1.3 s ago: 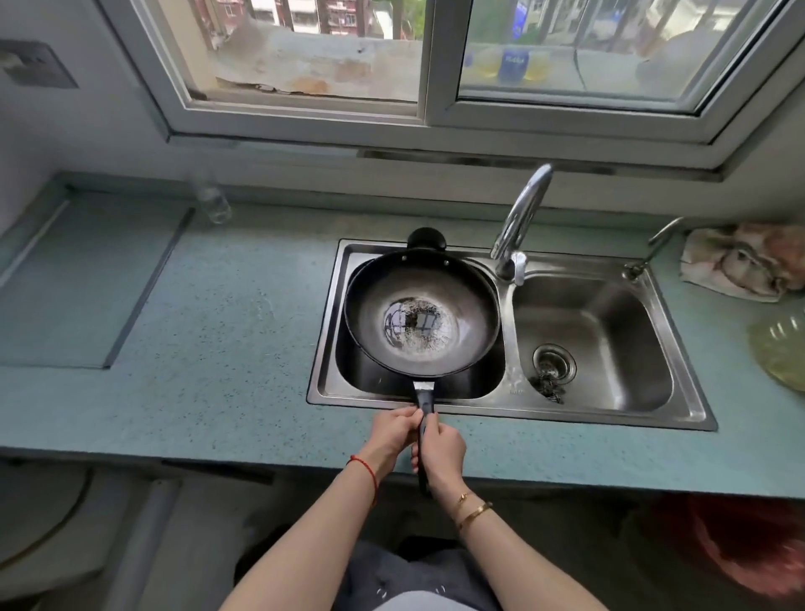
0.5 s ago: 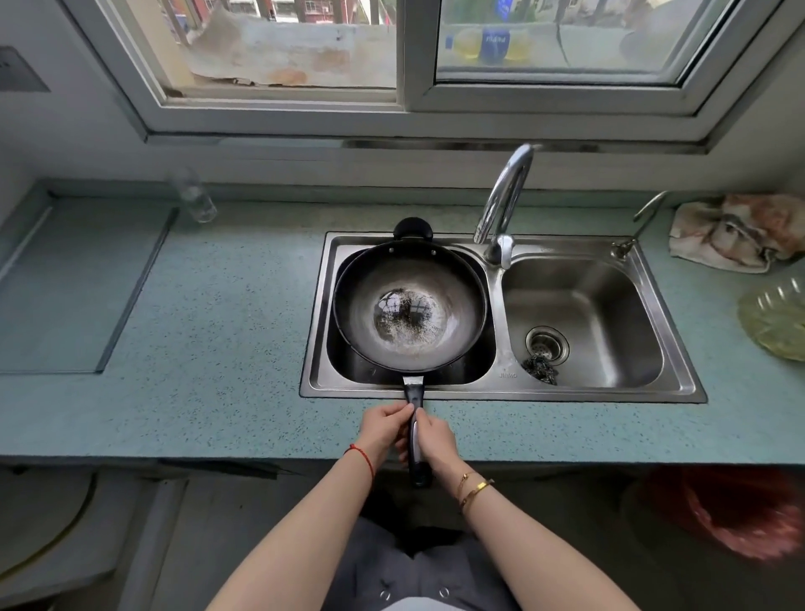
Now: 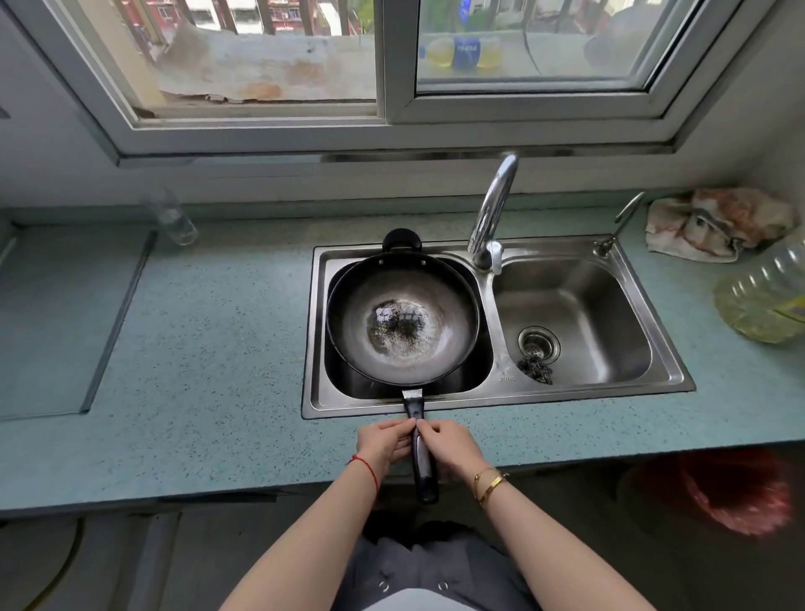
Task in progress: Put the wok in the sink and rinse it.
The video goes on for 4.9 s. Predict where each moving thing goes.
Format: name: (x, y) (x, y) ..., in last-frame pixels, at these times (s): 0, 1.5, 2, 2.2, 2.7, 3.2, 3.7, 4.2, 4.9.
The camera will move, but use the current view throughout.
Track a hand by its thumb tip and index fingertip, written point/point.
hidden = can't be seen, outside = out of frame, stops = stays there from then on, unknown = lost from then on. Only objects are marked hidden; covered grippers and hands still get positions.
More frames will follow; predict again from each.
black wok with long handle: (404, 320) (408, 317) (408, 318) (408, 317) (407, 317) (406, 318) (407, 314) (386, 287) (385, 295)
left hand: (419, 427)/(417, 425) (415, 428)/(410, 429) (415, 428)/(411, 428) (414, 429)/(411, 428) (414, 427)/(410, 429) (412, 418)/(414, 420) (430, 412)/(434, 416) (438, 403)/(444, 403) (425, 395)/(434, 401)
right hand: (419, 418)/(420, 446) (514, 249)/(497, 272) (503, 255)/(491, 263) (504, 262)/(494, 268) (494, 277)/(494, 278) (409, 443)/(402, 459) (411, 431)/(412, 434) (419, 430)/(425, 438) (407, 426)/(410, 439)

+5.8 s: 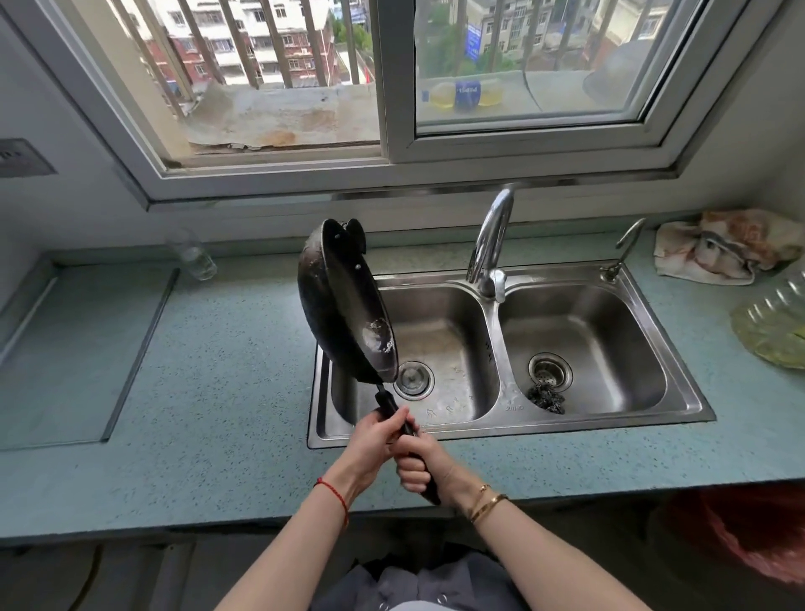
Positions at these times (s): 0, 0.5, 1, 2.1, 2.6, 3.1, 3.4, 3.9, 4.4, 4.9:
black wok with long handle: (348, 304) (379, 314) (395, 314) (410, 328) (421, 333) (424, 332) (424, 332) (424, 333) (422, 332) (416, 330)
left hand: (409, 410)/(412, 421) (404, 414)/(398, 421) (415, 408)/(429, 426) (409, 435)/(414, 443) (428, 436)/(431, 442) (427, 435)/(430, 441) (429, 436)/(431, 443) (429, 436)/(431, 442) (426, 437)/(428, 445) (420, 439)/(424, 446)
right hand: (389, 448)/(400, 448) (383, 456)/(405, 467) (400, 461)/(409, 460) (506, 352)/(498, 354) (520, 295)/(510, 303) (511, 285)/(502, 295) (513, 284)/(506, 294) (506, 287)/(493, 296) (510, 292)/(504, 301) (486, 390)/(482, 407)

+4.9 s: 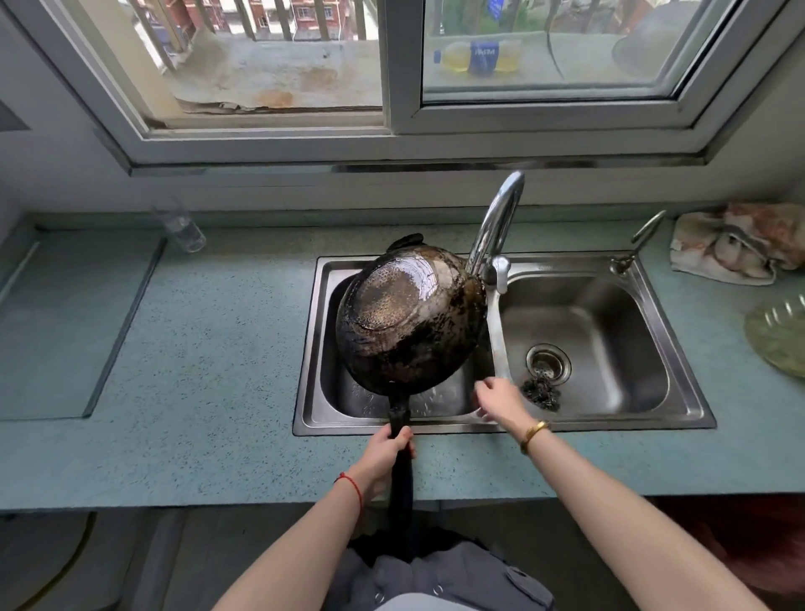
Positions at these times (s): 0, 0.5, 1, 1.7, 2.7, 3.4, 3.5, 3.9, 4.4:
black wok with long handle: (410, 320) (398, 317) (357, 307) (337, 252) (318, 164) (376, 214) (387, 225) (393, 242) (359, 214)
left hand: (408, 433)/(412, 441) (395, 428)/(401, 439) (376, 418)/(388, 431) (351, 390)/(359, 408) (322, 380)/(342, 393) (431, 387)/(446, 404) (441, 389)/(460, 409) (451, 395)/(472, 411) (412, 383)/(430, 397)
right hand: (480, 385)/(474, 403) (397, 462)/(395, 469) (372, 458)/(369, 470) (335, 430)/(335, 445) (298, 424)/(295, 462) (418, 432)/(415, 451) (428, 436)/(429, 452) (441, 443)/(444, 456) (398, 429)/(394, 445)

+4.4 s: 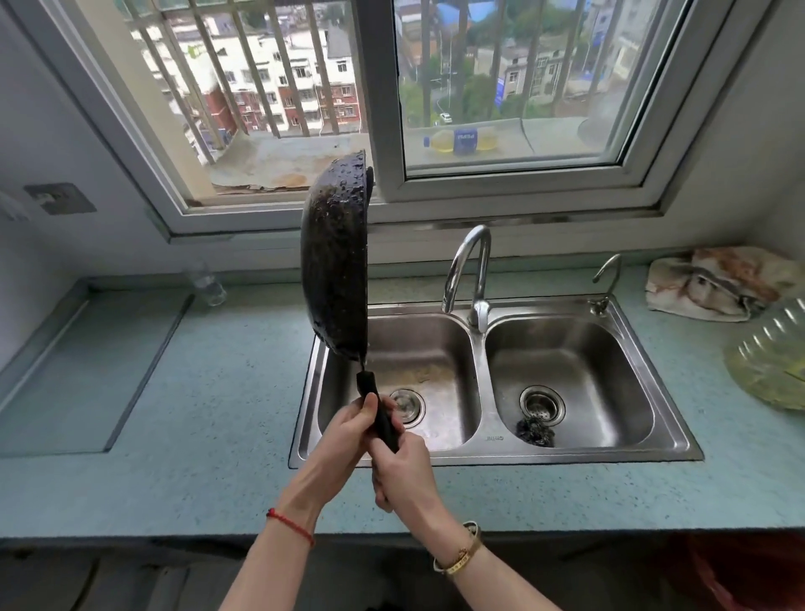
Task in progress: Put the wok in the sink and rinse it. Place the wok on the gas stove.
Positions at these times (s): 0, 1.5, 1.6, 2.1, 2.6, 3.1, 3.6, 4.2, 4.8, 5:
black wok with long handle: (336, 258) (257, 170) (239, 167) (64, 296) outside hidden hidden hidden hidden hidden
left hand: (380, 395)/(397, 410) (325, 374)/(359, 382) (328, 377)/(372, 378) (266, 471)/(291, 441) outside unknown
right hand: (370, 440)/(365, 453) (310, 408)/(288, 432) (321, 413)/(312, 435) (298, 521)/(328, 543) outside unknown

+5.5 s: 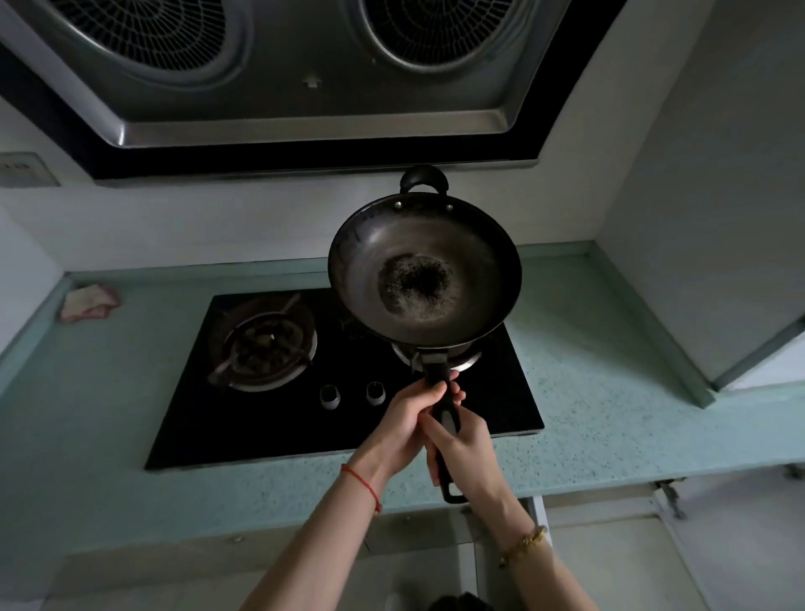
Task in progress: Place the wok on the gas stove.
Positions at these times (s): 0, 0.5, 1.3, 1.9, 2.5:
black wok with long handle: (424, 272) (440, 267) (450, 284) (448, 286) (444, 290)
left hand: (443, 386)/(459, 379) (465, 363)/(477, 359) (473, 368)/(485, 364) (466, 369)/(479, 368) (466, 367)/(460, 377)
right hand: (422, 416)/(428, 432) (446, 385)/(452, 407) (463, 389)/(467, 408) (453, 391)/(457, 407) (451, 391)/(453, 402)

